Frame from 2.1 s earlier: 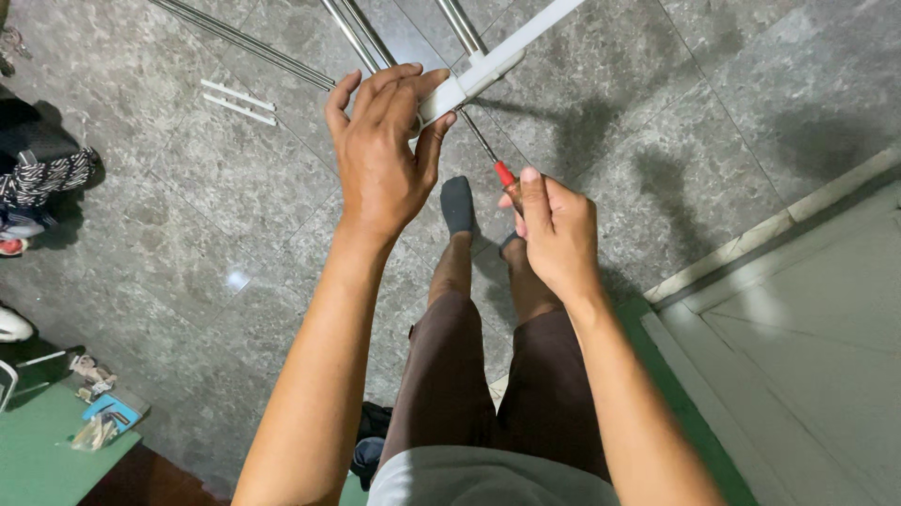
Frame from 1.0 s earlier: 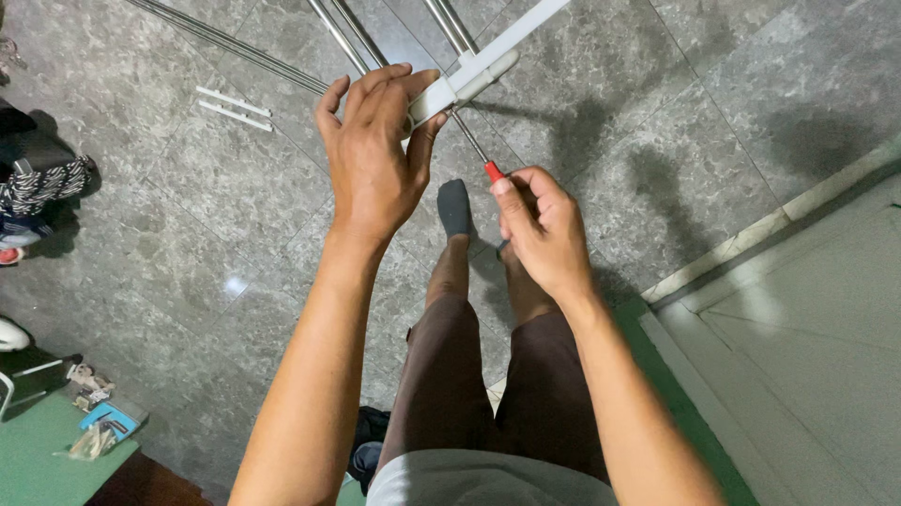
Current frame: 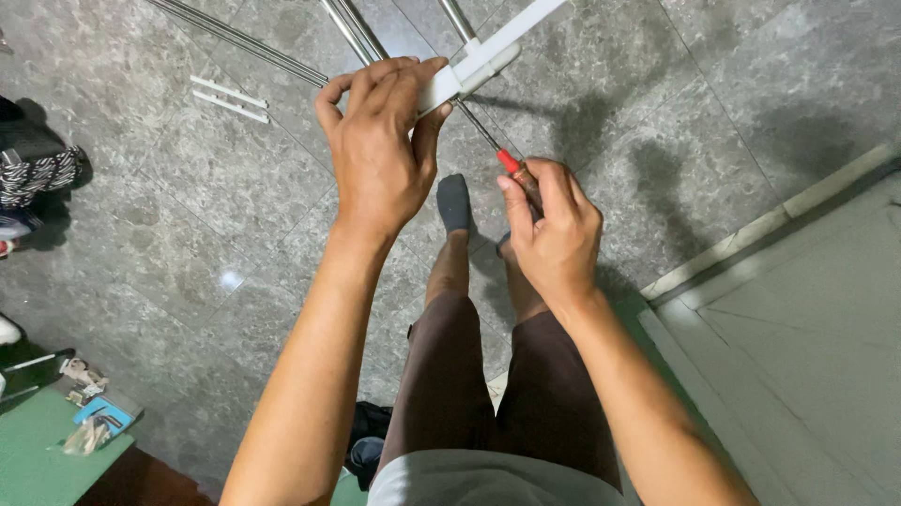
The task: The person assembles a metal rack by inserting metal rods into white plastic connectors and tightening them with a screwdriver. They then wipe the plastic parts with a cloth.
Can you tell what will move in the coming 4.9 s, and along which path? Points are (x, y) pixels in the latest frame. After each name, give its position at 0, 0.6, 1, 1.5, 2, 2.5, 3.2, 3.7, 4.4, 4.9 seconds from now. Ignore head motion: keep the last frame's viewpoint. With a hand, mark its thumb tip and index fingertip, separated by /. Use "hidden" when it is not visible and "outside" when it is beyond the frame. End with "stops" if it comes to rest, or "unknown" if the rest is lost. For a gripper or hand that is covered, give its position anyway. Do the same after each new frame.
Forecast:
metal rack with white plastic connectors: (434, 38) (431, 37) (431, 35) (433, 39) (429, 29) outside outside outside outside outside
screwdriver with red and brown handle: (507, 160) (508, 161) (495, 174) (500, 161) (496, 162) (693, 109) outside outside outside outside
left hand: (444, 103)/(436, 62) (445, 107)/(436, 63) (447, 108)/(441, 70) (448, 110)/(440, 71) (444, 108)/(438, 67) (369, 79)/(311, 17) (361, 34)/(406, 49) (360, 31)/(403, 60) (345, 40)/(362, 78) (343, 51)/(339, 81)
right hand: (502, 180)/(521, 173) (517, 171)/(529, 176) (518, 168)/(503, 195) (504, 171)/(512, 181) (501, 171)/(496, 195) (680, 119)/(669, 131) outside outside outside outside

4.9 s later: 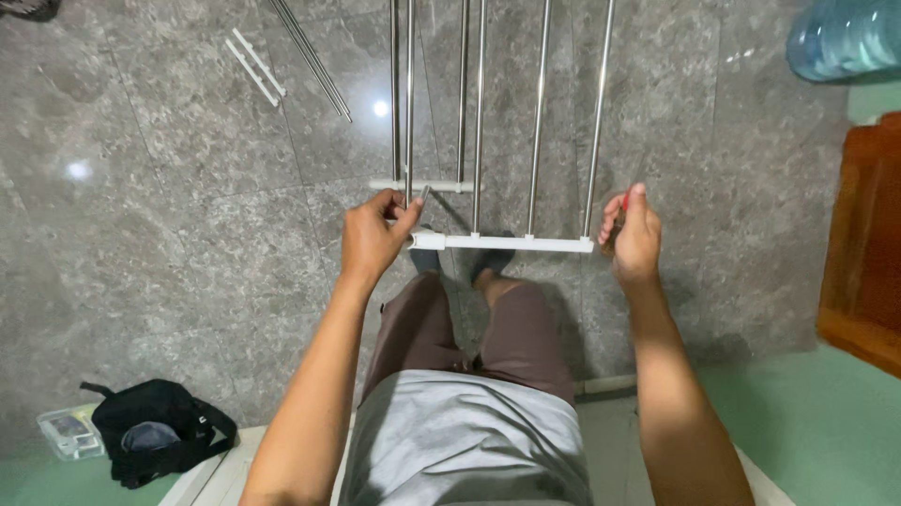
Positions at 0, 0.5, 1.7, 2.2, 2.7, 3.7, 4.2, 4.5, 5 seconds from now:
metal rack with white plastic connectors: (481, 124) outside outside outside outside outside outside (396, 11) outside
screwdriver with red and brown handle: (625, 201) (725, 142) outside outside outside outside outside outside outside
left hand: (417, 200)/(402, 205) (546, 88)/(530, 61) outside outside outside (483, 98)/(480, 103) (440, 138)/(428, 99) (416, 123)/(411, 110) (388, 82)/(370, 42)
right hand: (641, 186)/(611, 209) (731, 130)/(720, 133) outside outside outside outside outside outside outside

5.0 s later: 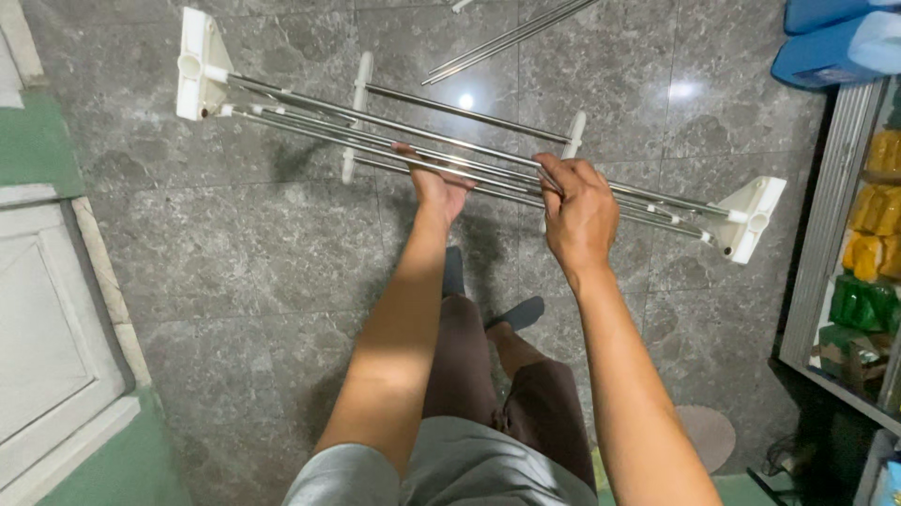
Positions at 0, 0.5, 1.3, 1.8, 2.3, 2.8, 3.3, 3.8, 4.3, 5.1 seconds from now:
metal rack with white plastic connectors: (472, 152) (474, 177) (585, 201) (652, 195) (613, 186) (588, 165) (587, 165) (604, 163) stops
screwdriver with red and brown handle: (552, 183) (549, 214) (688, 366) (647, 340) (619, 283) (597, 247) (626, 310) (819, 477) outside outside
left hand: (392, 149)/(440, 132) (464, 221)/(443, 203) (692, 276)/(701, 220) (505, 421)/(459, 348) (452, 292)/(423, 240) (412, 229)/(390, 190) (421, 259)/(402, 220) (848, 463)/(854, 473) outside outside
right hand: (543, 182)/(539, 160) (538, 208)/(549, 202) (664, 359)/(655, 334) (700, 271)/(696, 271) (656, 228)/(655, 233) (613, 203)/(609, 200) (633, 300)/(629, 261) (826, 474)/(804, 460) outside outside

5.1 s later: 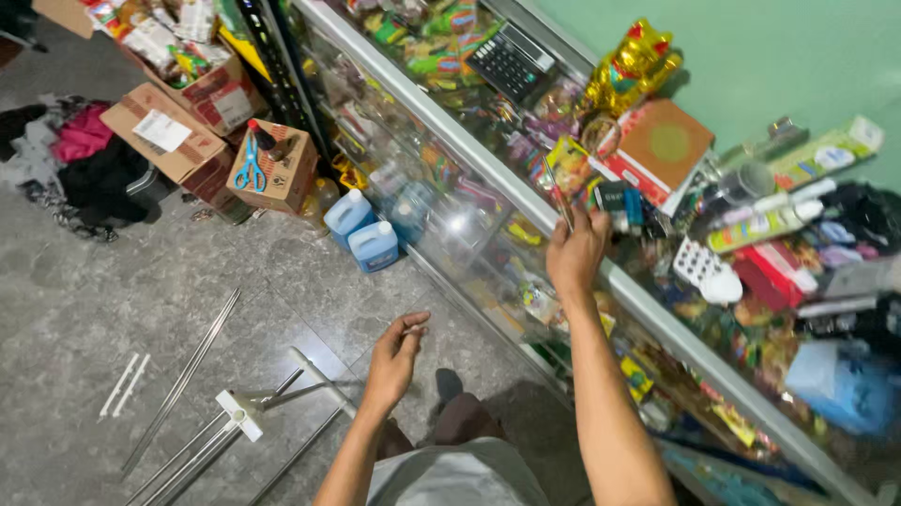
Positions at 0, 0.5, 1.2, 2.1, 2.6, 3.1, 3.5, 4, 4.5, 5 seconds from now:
white plastic connector bar: (118, 384) (118, 384) (118, 384) (118, 384) (118, 384) (118, 384) (118, 384) (118, 384) (77, 397) outside
left hand: (418, 331)/(428, 318) (434, 330)/(436, 320) outside outside outside outside outside outside outside outside
right hand: (561, 222)/(573, 203) (569, 216)/(583, 187) outside outside outside outside outside (58, 429)/(70, 433) (49, 431)/(60, 433) outside

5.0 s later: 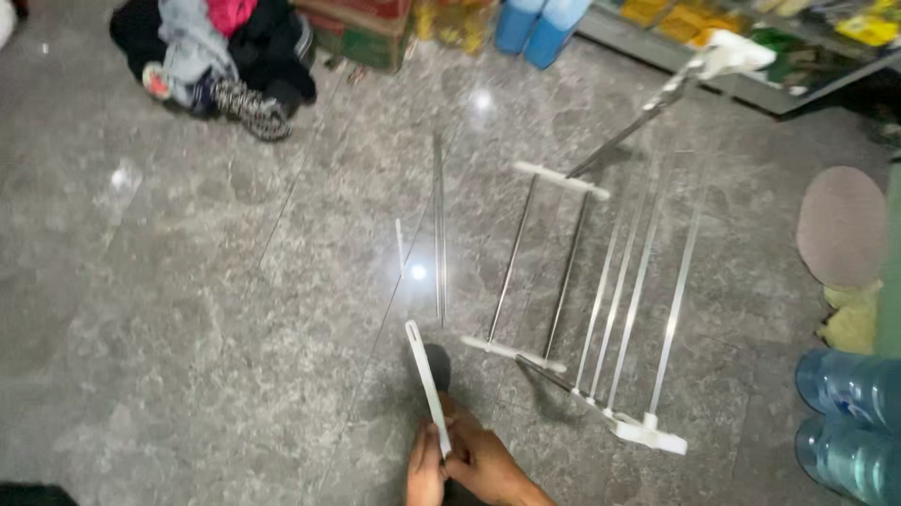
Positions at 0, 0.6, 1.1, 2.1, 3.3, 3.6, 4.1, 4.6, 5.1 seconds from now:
white plastic connector bar: (428, 387) (658, 502) outside outside outside outside outside outside outside
left hand: (429, 420)/(451, 415) outside outside outside outside outside outside outside outside
right hand: (453, 462)/(443, 427) outside outside outside outside outside outside outside outside

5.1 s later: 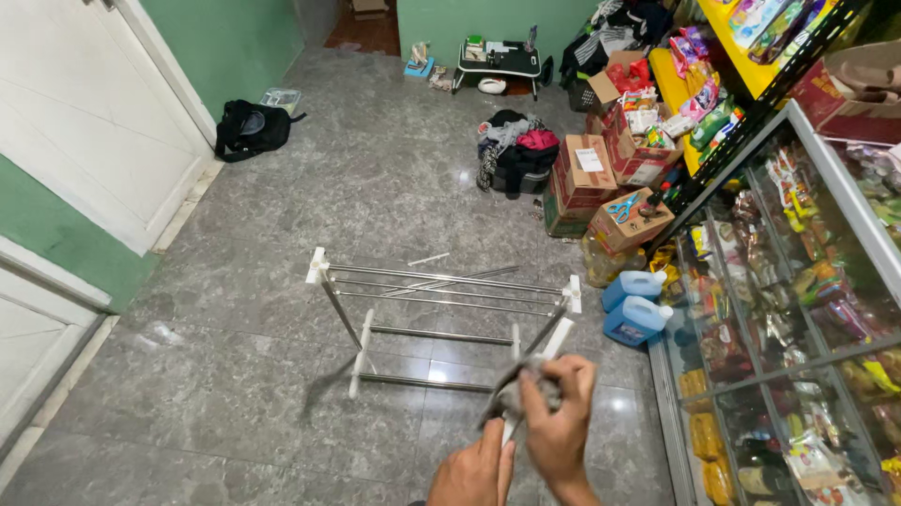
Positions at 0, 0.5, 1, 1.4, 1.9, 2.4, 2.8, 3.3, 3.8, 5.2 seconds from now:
white plastic connector bar: (535, 379) (528, 382) (533, 384) (531, 396) (547, 383) (538, 373) (535, 394) (531, 394) (525, 415) (518, 426)
gray cloth: (518, 392) (545, 350) (499, 410) (514, 406) (527, 398) (518, 394) (534, 385) (506, 410) (561, 370) (539, 391)
left hand: (511, 448)/(501, 427) (494, 445)/(487, 426) (490, 449)/(487, 446) (489, 457)/(488, 444) (490, 445)/(494, 412) (497, 443)/(501, 424) (498, 452)/(495, 436) (479, 439)/(498, 464) (469, 453)/(495, 469) (478, 473)/(481, 457)
right hand: (522, 367)/(536, 361) (535, 360)/(552, 363) (515, 386)/(533, 377) (519, 408)/(535, 402) (542, 407)/(562, 380) (527, 399)/(536, 375) (539, 380)/(544, 365) (517, 390)/(538, 388) (549, 370)/(571, 377) (573, 365)/(577, 358)

